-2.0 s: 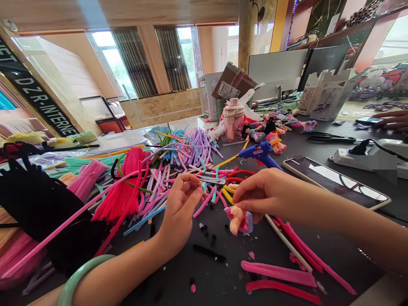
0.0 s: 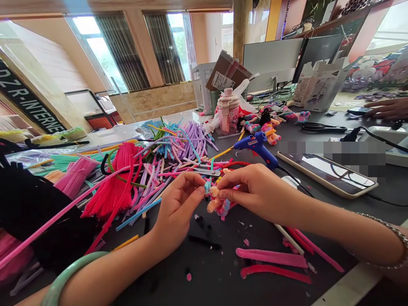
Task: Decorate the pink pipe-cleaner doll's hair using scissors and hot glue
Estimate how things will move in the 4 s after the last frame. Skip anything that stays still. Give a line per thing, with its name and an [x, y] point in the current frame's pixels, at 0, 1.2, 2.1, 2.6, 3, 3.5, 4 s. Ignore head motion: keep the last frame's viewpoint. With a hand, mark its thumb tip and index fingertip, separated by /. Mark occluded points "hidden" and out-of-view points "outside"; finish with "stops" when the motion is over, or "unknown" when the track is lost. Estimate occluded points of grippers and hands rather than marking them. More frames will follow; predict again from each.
left hand: [204, 187]/[204, 186] [208, 188]/[209, 188] [208, 190]/[209, 191] [210, 190]/[211, 193] [210, 193]/[212, 193] stops
right hand: [216, 193]/[213, 202] [217, 191]/[213, 202] [221, 193]/[215, 203] [224, 193]/[215, 204] [223, 193]/[215, 205] [221, 193]/[216, 207] [224, 196]/[217, 210]

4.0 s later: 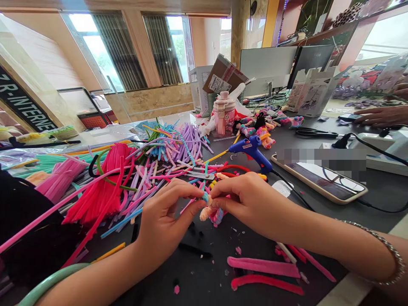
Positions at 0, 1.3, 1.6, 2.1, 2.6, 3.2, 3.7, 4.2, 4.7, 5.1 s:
small light-blue pipe-cleaner coil: [206, 197] [207, 199] [206, 199] [203, 194] [204, 191] [206, 196] [203, 195] [202, 194] [204, 189] [204, 189]
left hand: [202, 200]/[205, 199] [203, 202]/[207, 201] [203, 204]/[207, 195] [197, 200]/[199, 190] [190, 200]/[201, 190] [195, 203]/[201, 190] [194, 199]/[201, 193] [186, 192]/[190, 190] [191, 198]/[202, 188] [197, 200]/[209, 178]
right hand: [217, 201]/[208, 216] [218, 202]/[210, 217] [217, 203]/[211, 219] [214, 198]/[209, 212] [210, 194]/[211, 208] [215, 198]/[212, 212] [210, 197]/[209, 212] [207, 199]/[208, 211] [202, 197]/[208, 204] [201, 197]/[208, 206]

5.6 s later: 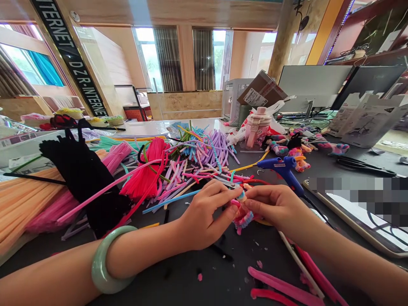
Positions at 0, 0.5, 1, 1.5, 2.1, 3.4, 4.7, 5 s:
small light-blue pipe-cleaner coil: [241, 195] [239, 202] [241, 197] [240, 193] [241, 192] [236, 199] stops
left hand: [234, 205]/[246, 192] [231, 203]/[245, 200] [233, 202]/[247, 194] [229, 204]/[246, 190] [236, 211]/[247, 194] [231, 201]/[230, 209] stops
right hand: [239, 203]/[241, 212] [237, 209]/[238, 217] [238, 203]/[240, 212] [238, 203]/[242, 209] [240, 204]/[243, 210] [239, 205]/[236, 214] [239, 210]/[235, 221] [239, 206]/[236, 219]

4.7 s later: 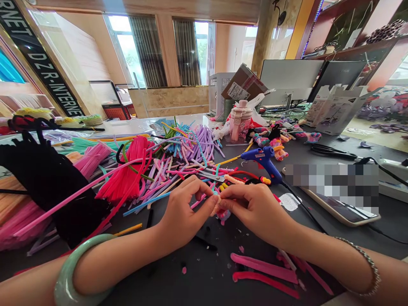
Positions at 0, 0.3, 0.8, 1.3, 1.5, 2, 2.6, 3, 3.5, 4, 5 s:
pink pipe-cleaner doll: [223, 212] [223, 210] [224, 203] [226, 205] [226, 205] [226, 205] [225, 199] [225, 189] [224, 194] [218, 201] [218, 211]
small light-blue pipe-cleaner coil: [215, 196] [216, 194] [219, 185] [222, 189] [222, 189] [221, 189] [220, 186] [229, 175] [229, 182] [225, 209] [215, 230]
left hand: [213, 194]/[211, 202] [214, 194]/[212, 204] [211, 190]/[223, 183] [220, 201]/[226, 193] [219, 199]/[226, 192] [221, 199]/[227, 194] [210, 194]/[221, 176] [214, 196]/[217, 179] [211, 195]/[216, 190] [210, 206]/[217, 200] [220, 212]/[223, 207]
right hand: [221, 202]/[216, 213] [220, 198]/[218, 211] [221, 192]/[220, 200] [224, 193]/[222, 202] [224, 195]/[223, 204] [224, 193]/[222, 203] [223, 189]/[220, 199] [230, 180]/[225, 186] [225, 189]/[224, 193] [222, 201]/[214, 211] [218, 224]/[220, 217]

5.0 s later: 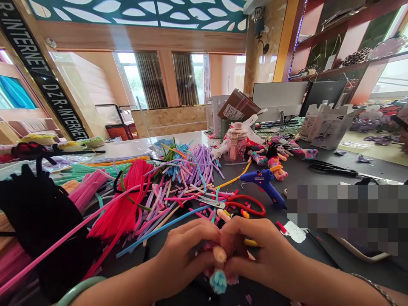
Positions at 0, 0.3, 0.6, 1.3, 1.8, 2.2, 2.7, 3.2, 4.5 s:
pink pipe-cleaner doll: [220, 253] [223, 261] [223, 263] [222, 262] [221, 258] [221, 258] [221, 259] [223, 261] [222, 254]
small light-blue pipe-cleaner coil: [218, 281] [215, 283] [215, 282] [216, 274] [227, 266] [230, 267] [231, 269] [233, 271] [234, 261]
left hand: [223, 256]/[226, 249] [231, 266]/[223, 255] [231, 268]/[222, 254] [225, 260]/[221, 255] [227, 255]/[224, 246] [228, 258]/[225, 247] [229, 260]/[224, 247] [232, 266]/[224, 250] [225, 247]/[229, 241]
right hand: [221, 271]/[223, 261] [218, 268]/[217, 266] [221, 264]/[221, 269] [221, 258]/[222, 261] [219, 247]/[219, 248] [222, 250]/[217, 249] [223, 253]/[223, 256] [220, 248]/[226, 255] [233, 241]/[228, 251]

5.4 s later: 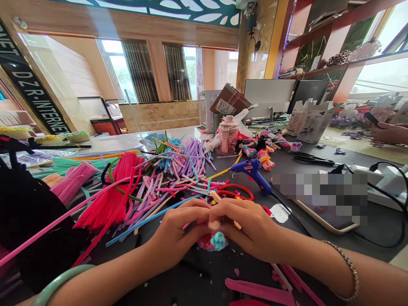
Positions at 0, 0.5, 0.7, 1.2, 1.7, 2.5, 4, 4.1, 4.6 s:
pink pipe-cleaner doll: [211, 232] [208, 232] [206, 233] [205, 233] [205, 227] [207, 229] [197, 223] [197, 229] [197, 229]
small light-blue pipe-cleaner coil: [218, 241] [216, 253] [214, 261] [208, 270] [221, 247] [226, 243] [208, 254] [206, 265] [206, 265]
blue-and-white striped pipe cleaner: hidden hidden hidden hidden hidden hidden [179, 154] [184, 169] [203, 185]
left hand: [212, 224]/[218, 228] [213, 220]/[214, 227] [209, 219]/[214, 225] [214, 222]/[217, 224] [209, 219]/[211, 223] [207, 223]/[215, 224] [185, 234]/[188, 204] [182, 228]/[179, 198] [180, 193]/[176, 179]
right hand: [218, 221]/[213, 231] [206, 235]/[210, 227] [206, 236]/[207, 225] [208, 239]/[198, 220] [241, 190]/[226, 188] [234, 189]/[223, 196] [209, 175]/[211, 173] [214, 182]/[214, 180] [236, 185]/[235, 181]

